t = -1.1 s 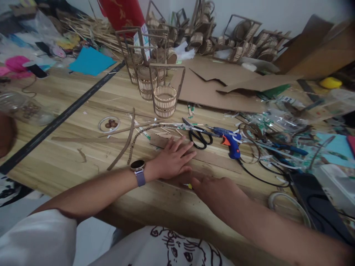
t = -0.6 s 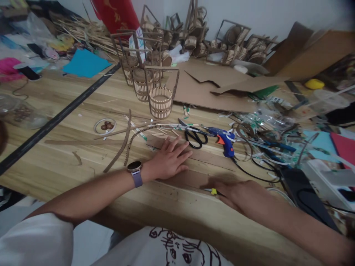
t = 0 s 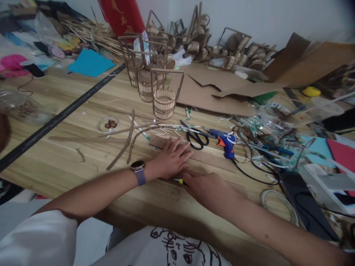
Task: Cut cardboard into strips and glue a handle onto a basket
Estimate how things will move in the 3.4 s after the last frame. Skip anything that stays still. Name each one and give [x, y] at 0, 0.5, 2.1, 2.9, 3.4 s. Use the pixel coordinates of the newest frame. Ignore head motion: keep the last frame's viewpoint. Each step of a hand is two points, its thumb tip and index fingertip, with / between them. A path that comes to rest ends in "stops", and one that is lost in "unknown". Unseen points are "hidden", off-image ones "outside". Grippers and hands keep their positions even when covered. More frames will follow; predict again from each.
yellow and black utility knife: [183, 183] [182, 183] hidden [238, 203] [213, 189]
wide rectangular cardboard strip: [187, 172] [186, 172] [190, 179] [179, 164] [185, 185]
left hand: [188, 165]/[192, 153] [188, 165]/[192, 152] [189, 169]/[191, 158] [184, 182]/[179, 181] [186, 168]/[189, 166]

